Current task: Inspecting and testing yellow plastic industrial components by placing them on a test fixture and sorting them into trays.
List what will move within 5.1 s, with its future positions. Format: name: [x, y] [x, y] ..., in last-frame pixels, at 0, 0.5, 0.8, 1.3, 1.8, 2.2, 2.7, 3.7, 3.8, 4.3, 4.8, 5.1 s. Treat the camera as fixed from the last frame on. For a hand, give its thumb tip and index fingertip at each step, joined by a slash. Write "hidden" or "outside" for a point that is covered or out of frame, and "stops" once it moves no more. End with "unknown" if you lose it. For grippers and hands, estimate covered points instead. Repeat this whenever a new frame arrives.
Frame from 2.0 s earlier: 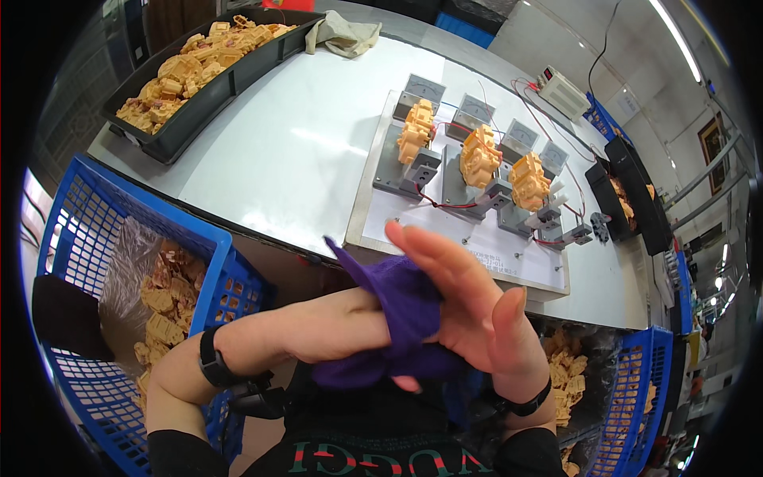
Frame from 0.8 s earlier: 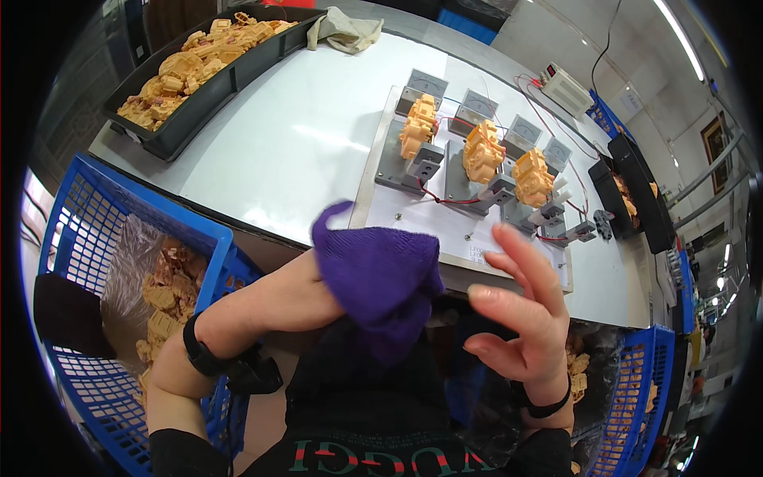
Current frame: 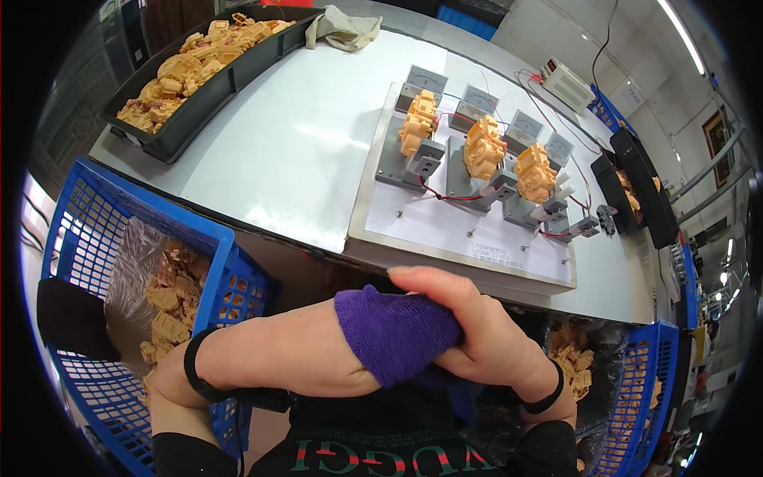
purple cloth: [396, 332] [399, 321] [409, 347] [436, 341] [341, 214] [266, 125] [265, 133] stops
left hand: [404, 366]/[450, 334] [404, 347]/[442, 324] [399, 358]/[433, 321] [369, 333]/[407, 313] [306, 234]/[344, 168] [265, 171]/[273, 130] [377, 218]/[381, 207] [386, 217]/[389, 212] stops
right hand: [410, 342]/[389, 273] [434, 325]/[408, 280] [444, 345]/[432, 318] [500, 342]/[482, 302] [490, 334]/[503, 259] [549, 256]/[547, 246] [529, 251]/[525, 245] [525, 253]/[526, 249] [526, 253]/[525, 249] stops

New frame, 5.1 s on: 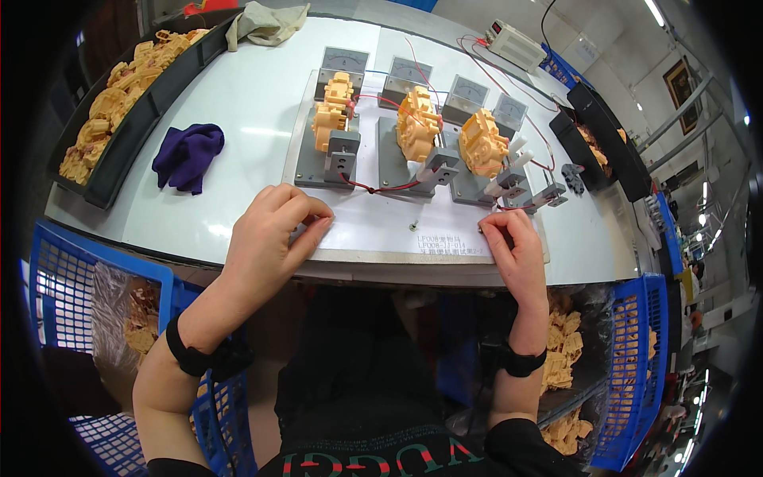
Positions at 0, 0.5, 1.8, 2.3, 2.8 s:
right hand: [488, 227]/[487, 224] [420, 229]/[424, 219] unknown

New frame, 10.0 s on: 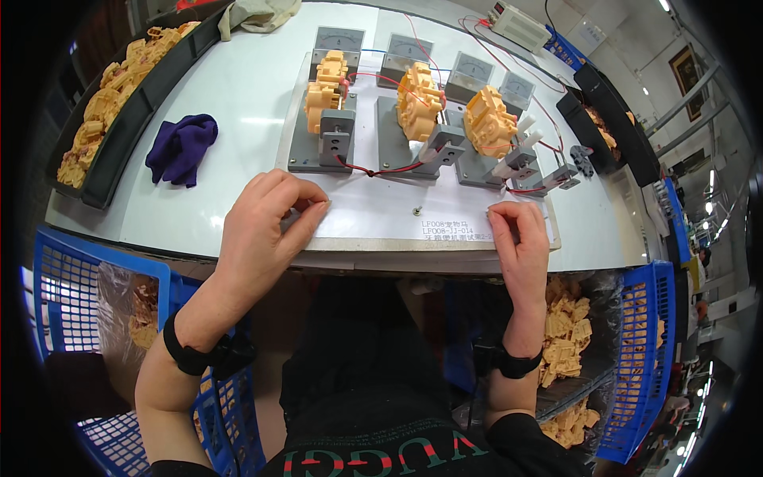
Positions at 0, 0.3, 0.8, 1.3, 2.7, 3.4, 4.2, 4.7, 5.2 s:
yellow plastic gearbox component: [490, 122] [490, 122] [490, 122] [490, 122] [566, 294] hidden hidden hidden hidden
right hand: [492, 216]/[496, 212] [493, 217]/[497, 212] [496, 215]/[499, 210] [493, 187]/[520, 160] [584, 310]/[577, 292] [634, 306]/[630, 299] [420, 218]/[424, 210] [426, 215]/[428, 208] [416, 217]/[423, 208]

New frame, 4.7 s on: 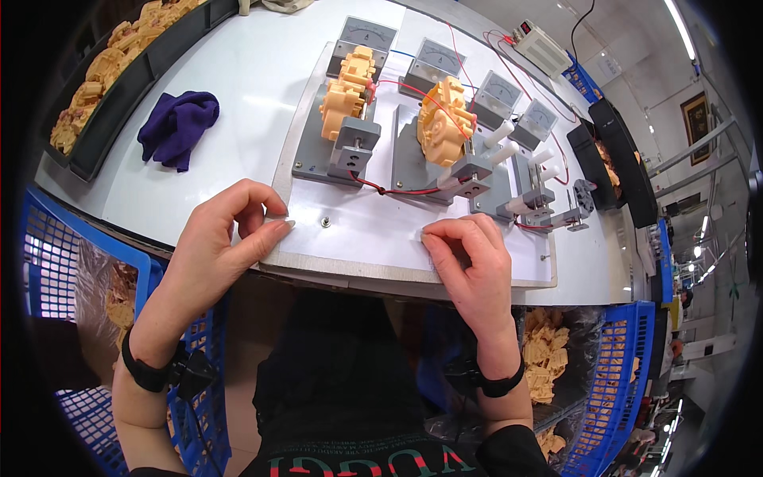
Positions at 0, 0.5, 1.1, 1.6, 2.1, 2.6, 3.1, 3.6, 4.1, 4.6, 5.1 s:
yellow plastic gearbox component: [445, 122] [445, 122] [445, 122] [445, 122] [445, 122] [428, 131] [510, 303] [669, 330] hidden hidden hidden
left hand: [283, 228]/[278, 217] [283, 228]/[276, 219] [280, 226]/[273, 217] [277, 226]/[273, 216] [264, 181]/[263, 148] [399, 119]/[451, 120] [478, 325]/[544, 261] [324, 281]/[350, 165] [269, 227]/[269, 201] [287, 239]/[286, 221] [288, 240]/[290, 224]
right hand: [431, 240]/[435, 233] [421, 242]/[430, 234] [418, 243]/[429, 240] [418, 243]/[429, 240] [435, 230]/[471, 202] [422, 220]/[443, 190] [455, 306]/[539, 245] [662, 335]/[659, 331] [490, 284]/[492, 269] [340, 223]/[345, 219] [341, 224]/[347, 217]

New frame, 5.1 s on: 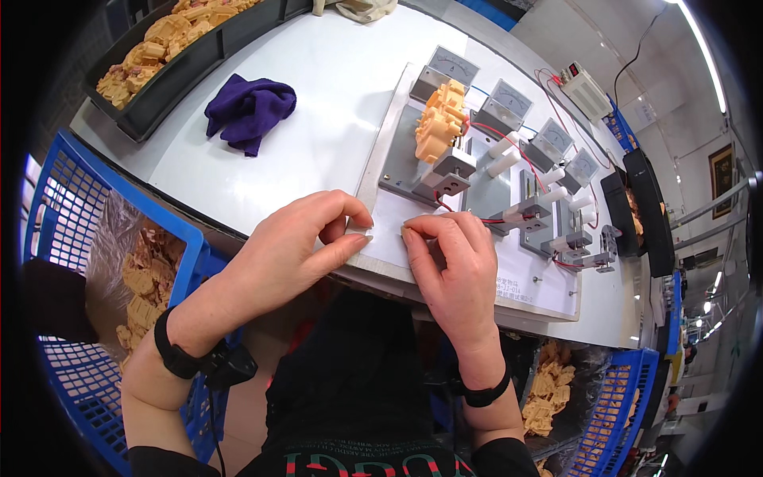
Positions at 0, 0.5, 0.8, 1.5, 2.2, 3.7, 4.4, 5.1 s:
left hand: [359, 242]/[361, 227] [361, 243]/[361, 226] [374, 241]/[368, 224] [385, 237]/[379, 223] [385, 230]/[384, 216] unknown
right hand: [409, 236]/[417, 230] [413, 237]/[419, 230] [423, 234]/[428, 227] [437, 228]/[438, 221] [441, 217]/[443, 211] [406, 239]/[414, 231] [404, 237]/[412, 232] [400, 241]/[411, 232]

